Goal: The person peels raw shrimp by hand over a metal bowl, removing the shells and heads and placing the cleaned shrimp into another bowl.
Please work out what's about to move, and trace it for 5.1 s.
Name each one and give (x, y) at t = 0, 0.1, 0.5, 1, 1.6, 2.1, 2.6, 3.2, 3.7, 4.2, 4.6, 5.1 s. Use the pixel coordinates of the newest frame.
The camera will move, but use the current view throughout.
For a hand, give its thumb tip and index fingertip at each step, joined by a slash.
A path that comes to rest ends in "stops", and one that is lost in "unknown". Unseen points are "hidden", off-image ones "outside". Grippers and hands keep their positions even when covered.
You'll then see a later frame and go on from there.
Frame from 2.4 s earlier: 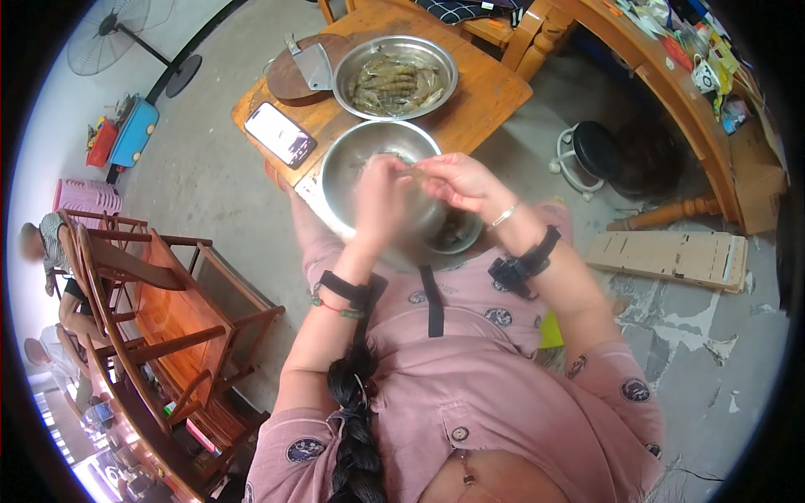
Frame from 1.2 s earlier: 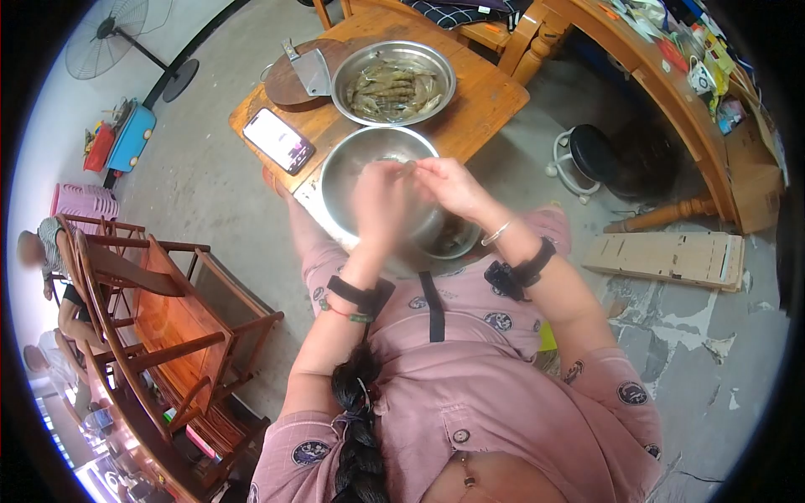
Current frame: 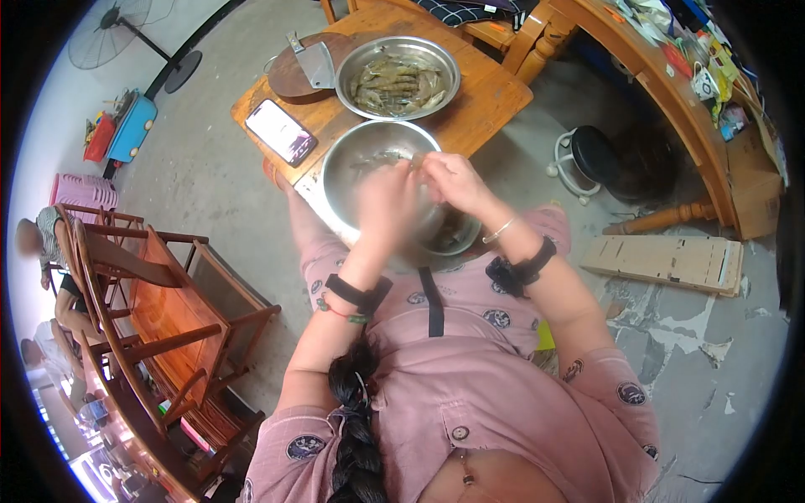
raw shrimp: (416, 163) (415, 164) (408, 173) (409, 164) (408, 170) (401, 165) (405, 165) (413, 168) (410, 169) (412, 177) (405, 178) (403, 176)
left hand: (411, 172)/(407, 161) (412, 171)/(409, 164) (396, 169)/(403, 177) (404, 171)/(407, 176) (395, 168)/(405, 175) (385, 166)/(395, 174) (389, 167)/(399, 176) (405, 172)/(409, 182) (401, 173)/(403, 183) (402, 182)/(402, 195) (405, 183)/(402, 197) (411, 184)/(407, 201)
right hand: (426, 159)/(426, 180) (425, 161)/(428, 179) (413, 182)/(417, 187) (414, 165)/(410, 164) (441, 149)/(433, 149) (461, 178)/(466, 175) (444, 164)/(444, 153) (421, 167)/(414, 166) (421, 169)/(416, 173) (429, 163)/(421, 148) (417, 186)/(410, 172) (418, 188)/(410, 171)

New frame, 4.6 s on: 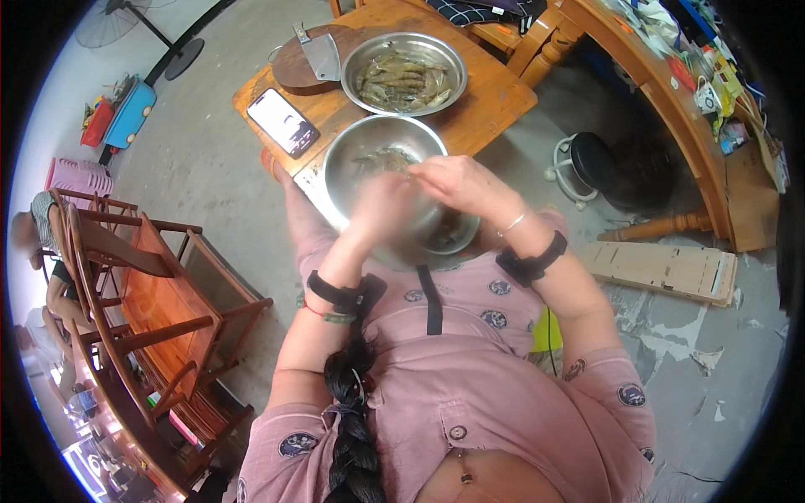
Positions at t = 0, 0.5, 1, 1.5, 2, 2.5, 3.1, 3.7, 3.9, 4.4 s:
raw shrimp: (410, 175) (408, 173) (411, 172) (412, 170) (416, 172) (415, 172) (416, 170) (416, 170) (417, 168) (427, 161)
left hand: (409, 180)/(406, 194) (416, 181)/(410, 198) (412, 175)/(414, 190) (410, 168)/(414, 185) (409, 169)/(415, 186) (417, 173)/(417, 191) (420, 174)/(419, 191) (408, 164)/(414, 181) (406, 161)/(413, 178) (414, 153)/(410, 155)
right hand: (423, 183)/(416, 169) (423, 185)/(416, 168) (427, 180)/(424, 174) (425, 176)/(413, 165) (426, 175)/(417, 165) (427, 180)/(431, 178) (426, 173)/(418, 168) (428, 169)/(416, 161) (428, 164)/(416, 162) (429, 145)/(421, 147)

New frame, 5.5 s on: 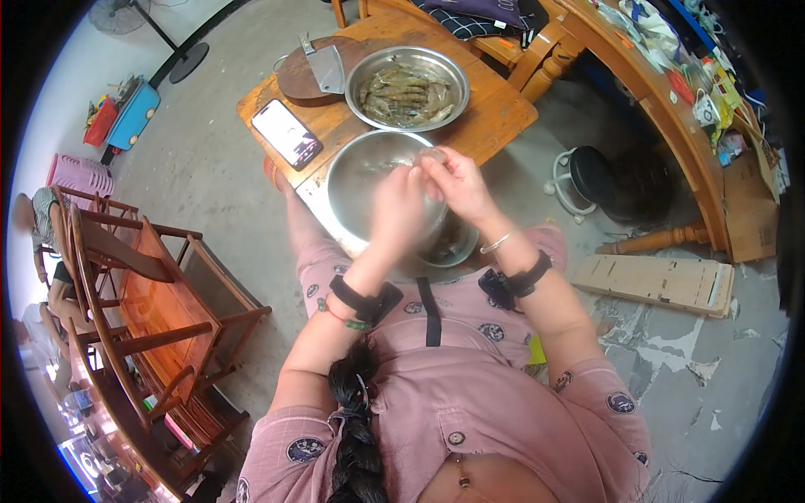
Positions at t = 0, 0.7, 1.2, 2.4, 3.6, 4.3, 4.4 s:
raw shrimp: (429, 157) (434, 157) (437, 156) (429, 173) (427, 180) stops
left hand: (420, 165)/(423, 181) (431, 173)/(431, 190) (427, 166)/(433, 183) (415, 160)/(400, 153) (423, 183)/(419, 177) (413, 181)/(414, 177) (409, 178)/(411, 175)
right hand: (425, 157)/(418, 163) (438, 152)/(431, 166) (434, 158)/(437, 168) (433, 177)/(448, 177) (430, 188)/(440, 187) (438, 169)/(445, 175) (439, 168)/(445, 174)

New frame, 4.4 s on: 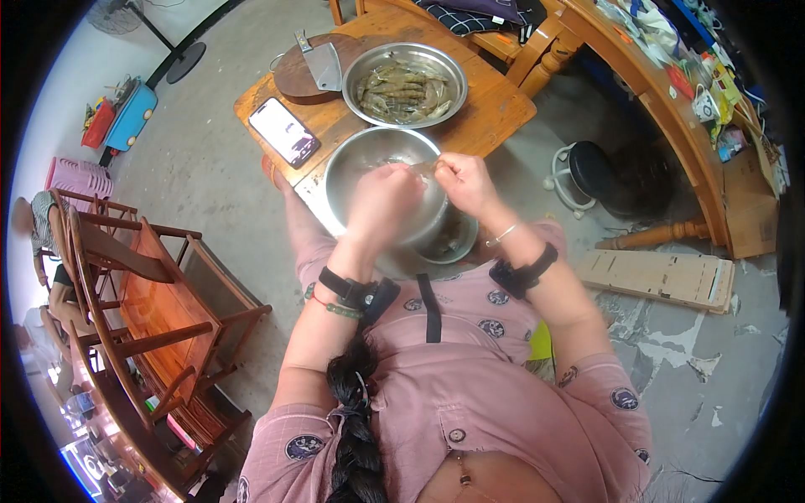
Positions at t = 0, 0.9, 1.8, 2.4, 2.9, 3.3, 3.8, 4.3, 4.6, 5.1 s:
raw shrimp: (423, 175) (418, 177) (406, 180) (408, 175) (412, 167) (411, 169) (403, 171) (410, 175) stops
left hand: (407, 175)/(410, 171) (409, 166)/(418, 167) (393, 170)/(400, 174) (401, 171)/(413, 174) (400, 170)/(395, 155) (403, 175)/(402, 173) (405, 177)/(405, 182) stops
right hand: (437, 165)/(444, 170) (460, 139)/(452, 150) (472, 198)/(480, 198) (421, 189)/(415, 168) (423, 169)/(417, 167) (417, 177)/(413, 169) (418, 187)/(409, 164) (418, 190)/(419, 177) (420, 187)/(420, 177) (420, 194)/(421, 184)

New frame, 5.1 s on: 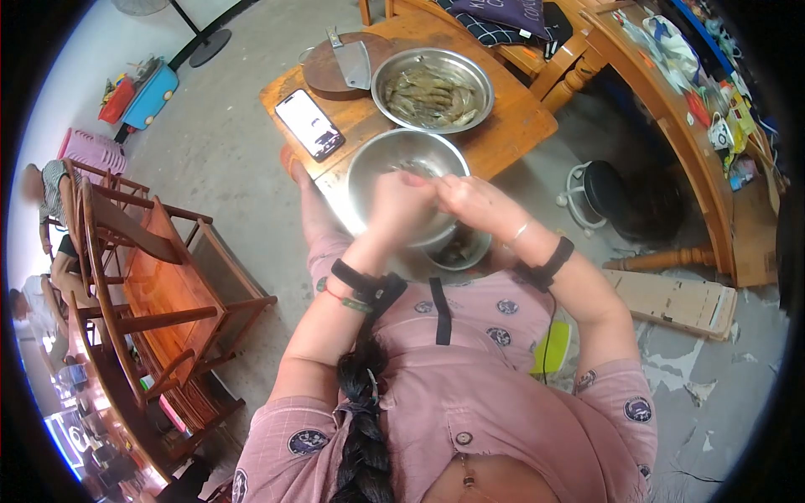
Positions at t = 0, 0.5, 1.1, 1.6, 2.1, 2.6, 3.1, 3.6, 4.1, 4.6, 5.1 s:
raw shrimp: (435, 182) (433, 184) (432, 186) (440, 197) (447, 201) (453, 186) (449, 175) (452, 173) (464, 171) stops
left hand: (432, 188)/(426, 188) (428, 188)/(426, 190) (427, 187)/(425, 188) (429, 193)/(425, 192) (433, 196)/(429, 189) (435, 185)/(432, 176) (428, 176)/(423, 168) (431, 175)/(422, 171) (435, 178)/(437, 179) (442, 166)/(443, 163) (435, 172)/(447, 171)
right hand: (443, 198)/(445, 188) (443, 200)/(445, 194) (439, 189)/(434, 185) (444, 189)/(440, 191) (449, 183)/(442, 186) (461, 178)/(445, 180) (454, 169)/(441, 164) (447, 172)/(442, 163) (456, 172)/(455, 156) (456, 171)/(451, 159) (463, 175)/(454, 161)

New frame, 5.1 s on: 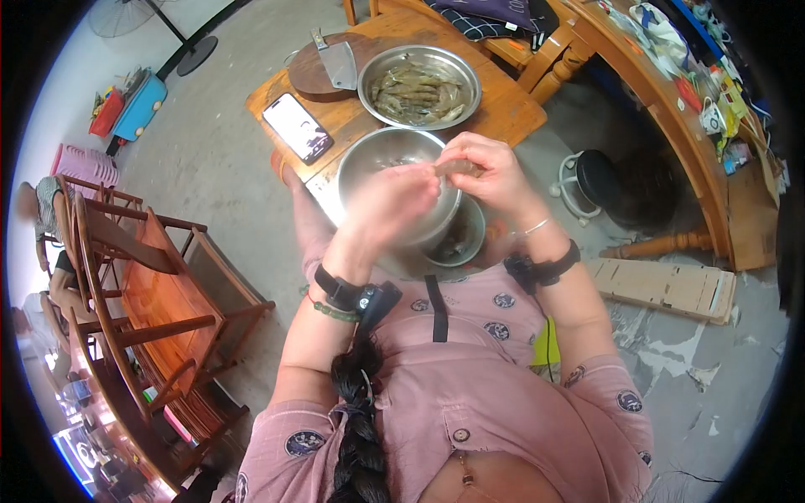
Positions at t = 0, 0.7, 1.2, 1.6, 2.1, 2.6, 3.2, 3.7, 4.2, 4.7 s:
raw shrimp: (457, 167) (457, 164) (456, 181) (438, 177) (428, 171) (437, 182) (406, 181) hidden hidden hidden
left hand: (424, 169)/(435, 167) (429, 164)/(440, 164) (431, 176)/(440, 175) (426, 174)/(424, 173) (420, 169)/(418, 166) (426, 175)/(424, 169) (391, 167)/(391, 166) (394, 171)/(389, 158) (402, 146)/(402, 140) (440, 114)/(436, 110)
right hand: (452, 171)/(442, 157) (450, 172)/(443, 156) (453, 187)/(447, 166) (454, 173)/(446, 165) (439, 170)/(428, 166) (446, 157)/(444, 151) (479, 206)/(479, 200) (481, 190)/(479, 183) (489, 143)/(474, 141) (505, 148)/(490, 146)

